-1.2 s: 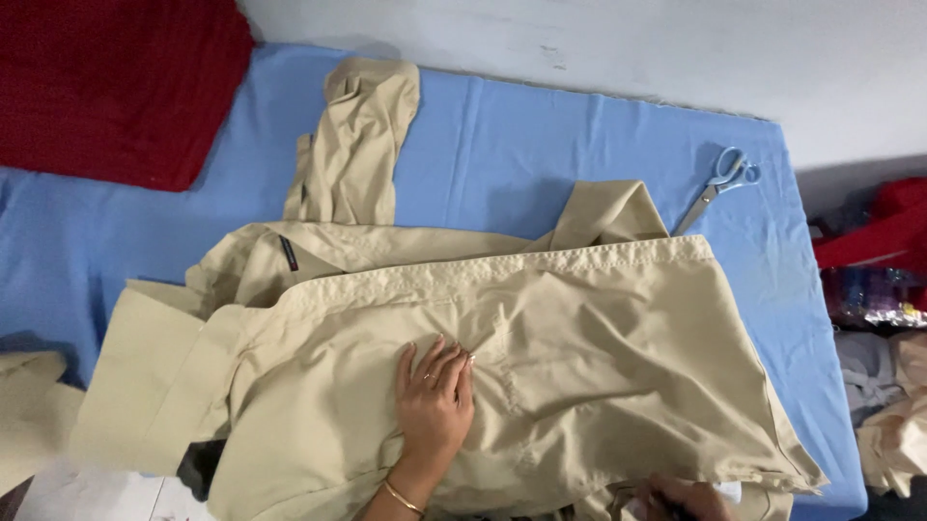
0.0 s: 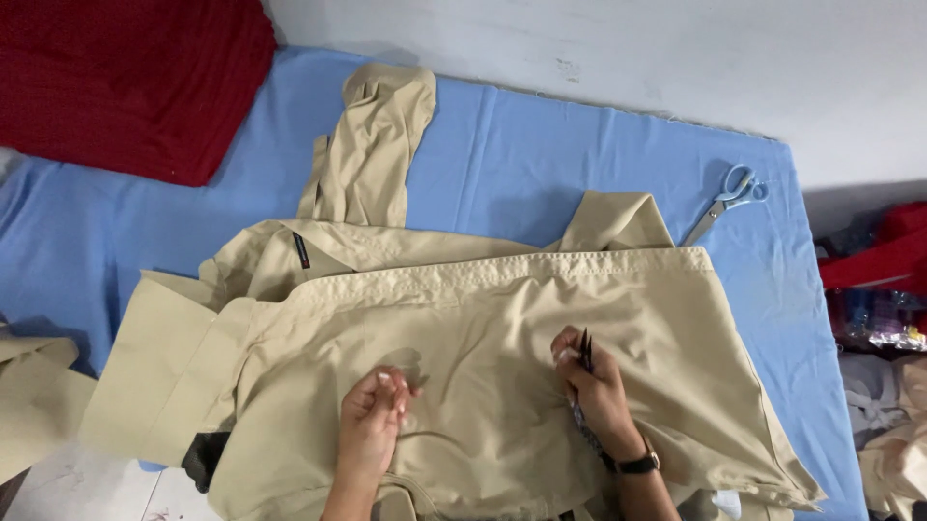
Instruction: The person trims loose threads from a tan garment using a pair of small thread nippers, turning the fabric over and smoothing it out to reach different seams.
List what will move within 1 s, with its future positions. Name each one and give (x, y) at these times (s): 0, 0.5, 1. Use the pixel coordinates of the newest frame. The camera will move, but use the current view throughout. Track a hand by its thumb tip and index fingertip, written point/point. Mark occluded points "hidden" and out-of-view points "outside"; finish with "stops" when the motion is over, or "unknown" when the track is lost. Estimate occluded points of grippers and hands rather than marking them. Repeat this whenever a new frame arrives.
small black thread nippers: (585, 355) (534, 501) (488, 408)
right hand: (559, 350)/(557, 362) outside (478, 407)/(470, 394)

